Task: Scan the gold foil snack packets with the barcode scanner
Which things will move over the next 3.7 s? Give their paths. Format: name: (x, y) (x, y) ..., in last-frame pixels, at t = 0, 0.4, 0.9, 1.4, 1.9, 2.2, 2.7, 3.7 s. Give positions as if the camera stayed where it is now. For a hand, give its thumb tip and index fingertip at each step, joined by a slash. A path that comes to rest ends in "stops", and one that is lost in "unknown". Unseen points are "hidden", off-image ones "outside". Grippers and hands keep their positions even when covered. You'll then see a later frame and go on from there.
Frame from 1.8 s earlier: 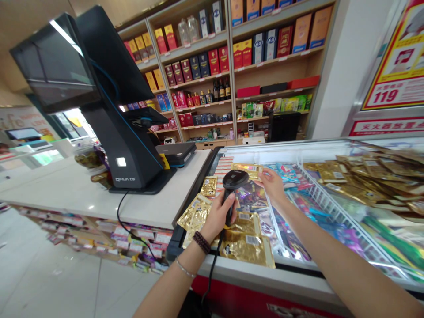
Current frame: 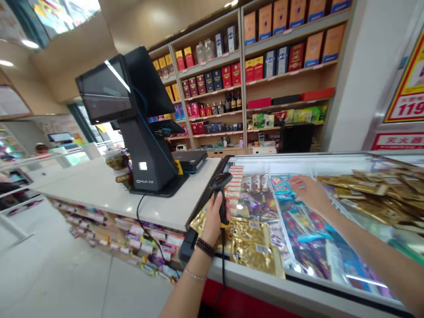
black handheld barcode scanner: (220, 190) (205, 192) (222, 187) (232, 189) (242, 195) (241, 194) (241, 194) hidden
gold foil snack packet: hidden (222, 201) (239, 203) (265, 185) (270, 175) (268, 177) (268, 176) (420, 175)
left hand: (223, 190)/(225, 200) (205, 193)/(213, 193) (226, 189)/(228, 199) (237, 191)/(236, 201) (244, 199)/(242, 209) stops
right hand: (290, 184)/(287, 184) (218, 217)/(213, 219) (247, 202)/(243, 193) (266, 183)/(270, 182) (274, 175)/(278, 172) (273, 176)/(276, 173) (273, 176)/(275, 173) outside

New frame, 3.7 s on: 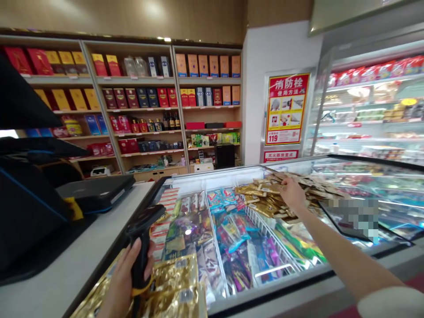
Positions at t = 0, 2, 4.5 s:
gold foil snack packet: (176, 271) (181, 216) (275, 178)
right hand: (281, 186)/(281, 184) (191, 211)/(192, 209) (277, 187)/(278, 189)

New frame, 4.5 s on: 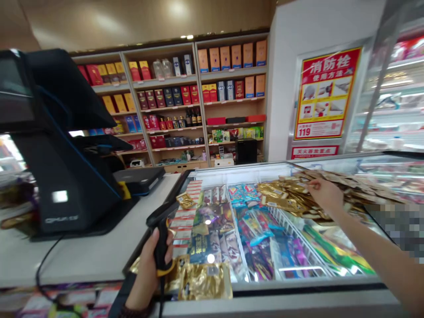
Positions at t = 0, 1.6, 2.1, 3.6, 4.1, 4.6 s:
black handheld barcode scanner: hidden (173, 222) (197, 218) (167, 221) (157, 222) (127, 228)
gold foil snack packet: (138, 263) hidden (218, 203) (304, 177) hidden hidden

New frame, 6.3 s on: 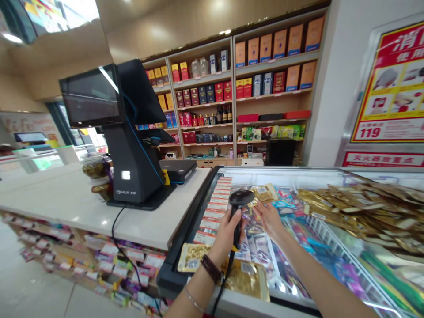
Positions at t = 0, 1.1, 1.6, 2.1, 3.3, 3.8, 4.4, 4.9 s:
black handheld barcode scanner: (238, 207) hidden (204, 206) (185, 206) (192, 211) (234, 203) (244, 205) (245, 207)
gold foil snack packet: (262, 194) (325, 191) (396, 192) hidden hidden hidden hidden hidden
gold foil snack packet: (244, 277) (244, 277) (244, 277) (244, 277) (249, 220) (262, 197) (260, 193) (260, 192)
right hand: (254, 200)/(257, 202) (319, 186)/(320, 190) (403, 180)/(398, 185) (286, 191)/(284, 191) (261, 222)/(266, 219) (267, 199)/(270, 198) stops

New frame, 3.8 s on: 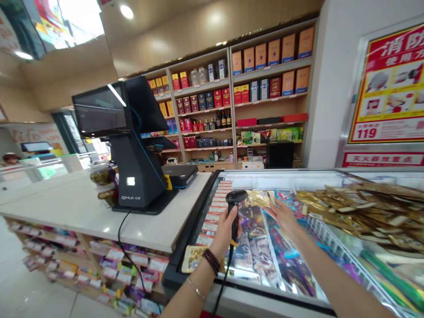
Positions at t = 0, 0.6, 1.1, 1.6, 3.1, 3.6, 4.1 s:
black handheld barcode scanner: (234, 205) (242, 207) (244, 208) (243, 208) hidden (197, 205) (160, 213)
gold foil snack packet: (260, 199) (259, 195) (258, 195) (260, 195) (343, 185) hidden hidden
left hand: (238, 205)/(239, 214) (247, 208)/(247, 218) stops
right hand: (265, 201)/(269, 200) (265, 200)/(269, 198) (265, 201)/(268, 198) (265, 201)/(269, 198) (351, 179)/(348, 179) unknown

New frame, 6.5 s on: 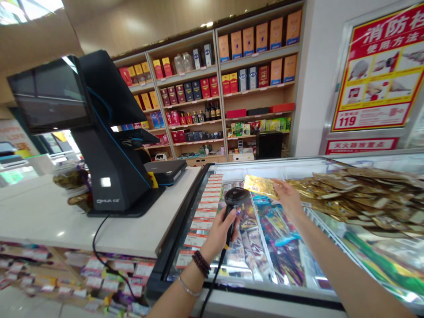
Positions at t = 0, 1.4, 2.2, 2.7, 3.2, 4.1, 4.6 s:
black handheld barcode scanner: (234, 204) (226, 202) (252, 210) (274, 217) (342, 223) outside outside
gold foil snack packet: (262, 186) (371, 171) hidden hidden hidden hidden hidden
left hand: (238, 208)/(238, 216) (231, 203)/(232, 213) unknown
right hand: (270, 183)/(269, 181) (381, 175)/(381, 165) (245, 206)/(244, 196) (267, 217)/(263, 223) (336, 225)/(324, 228) outside outside

